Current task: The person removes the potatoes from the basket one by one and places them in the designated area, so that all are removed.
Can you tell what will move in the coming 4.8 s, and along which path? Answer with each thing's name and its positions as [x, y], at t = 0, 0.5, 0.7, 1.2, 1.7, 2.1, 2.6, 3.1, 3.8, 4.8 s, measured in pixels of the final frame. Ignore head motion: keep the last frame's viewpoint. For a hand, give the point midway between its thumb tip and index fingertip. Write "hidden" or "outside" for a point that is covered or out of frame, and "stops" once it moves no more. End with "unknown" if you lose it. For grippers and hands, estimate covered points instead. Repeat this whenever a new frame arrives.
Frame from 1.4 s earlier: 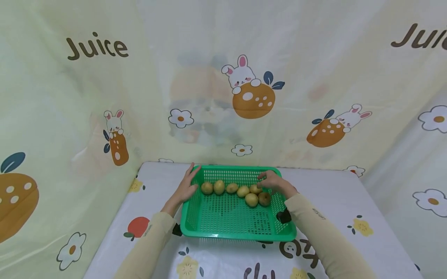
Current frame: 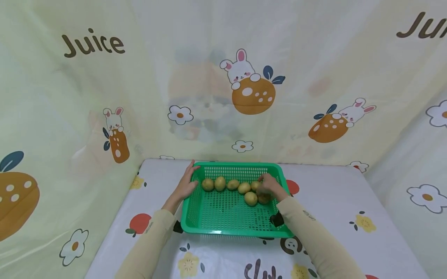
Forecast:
dark brown potato: [264, 198] [262, 188] [265, 176] [279, 164] [297, 173] [301, 184] stops
right hand: [266, 184] [266, 174] [267, 166] [285, 157] [303, 167] [307, 177] [308, 181] [299, 159] [265, 164] [248, 179]

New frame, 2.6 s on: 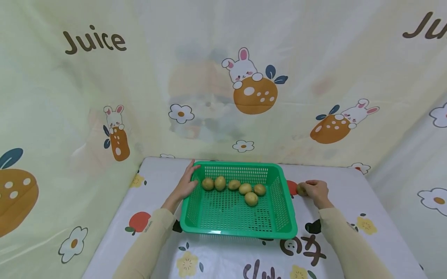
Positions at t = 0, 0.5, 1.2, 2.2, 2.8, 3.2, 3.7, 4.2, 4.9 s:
pale yellow oval potato: [245, 188] [245, 188] [245, 188] [245, 188] [241, 190] [242, 189] [251, 178] [266, 163] [297, 170]
right hand: [309, 183] [300, 159] [266, 164] [249, 179] [248, 187] [248, 182] [258, 172] [272, 159] [304, 165]

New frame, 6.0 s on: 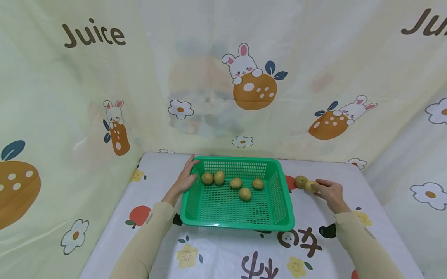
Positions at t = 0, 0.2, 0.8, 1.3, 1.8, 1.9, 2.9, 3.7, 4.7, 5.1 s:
small tan potato: [258, 184] [258, 184] [258, 184] [258, 184] [258, 184] [258, 184] [258, 184] [256, 185] [260, 175] [266, 168]
right hand: [318, 182] [318, 185] [317, 185] [311, 166] [283, 155] [278, 156] [265, 175] [263, 180] [267, 168] [273, 163]

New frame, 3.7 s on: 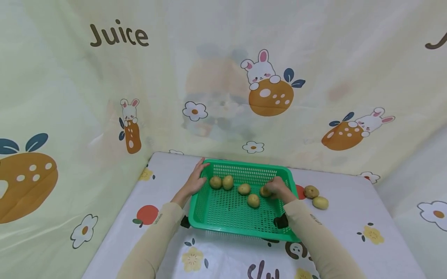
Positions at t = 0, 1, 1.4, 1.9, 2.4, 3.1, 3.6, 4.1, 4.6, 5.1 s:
small tan potato: [265, 191] [270, 181] [277, 174] [292, 171] [308, 175] [321, 188] [327, 194] [336, 201] [336, 207] [336, 208]
right hand: [273, 187] [277, 175] [285, 170] [300, 167] [316, 171] [328, 184] [334, 191] [343, 197] stops

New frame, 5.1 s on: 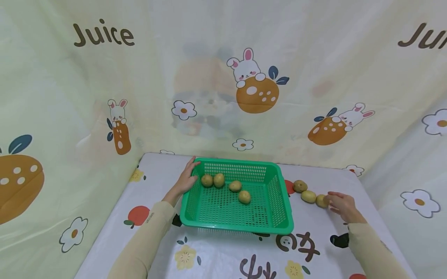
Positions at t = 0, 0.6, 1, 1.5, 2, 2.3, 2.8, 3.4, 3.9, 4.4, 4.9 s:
round yellow potato: [244, 197] [244, 197] [244, 197] [244, 197] [244, 197] [244, 197] [244, 195] [241, 195] [244, 190] [255, 179] [273, 171]
right hand: [331, 193] [310, 166] [288, 159] [264, 169] [254, 183] [251, 186] [253, 187] [248, 187] [251, 181] [264, 169] [284, 163]

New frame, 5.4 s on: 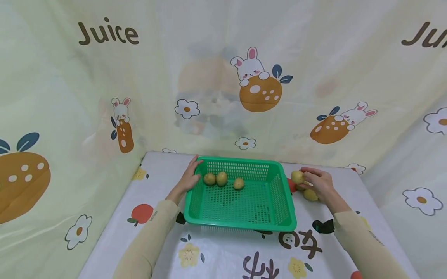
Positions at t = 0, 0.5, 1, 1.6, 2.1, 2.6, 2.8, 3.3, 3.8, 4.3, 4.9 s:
round yellow potato: [298, 177] [305, 192] [306, 200] [304, 203] stops
right hand: [307, 171] [315, 187] [314, 194] [313, 196] [314, 182] [296, 165] [287, 162] [263, 166] [249, 174] [245, 178] [244, 176]

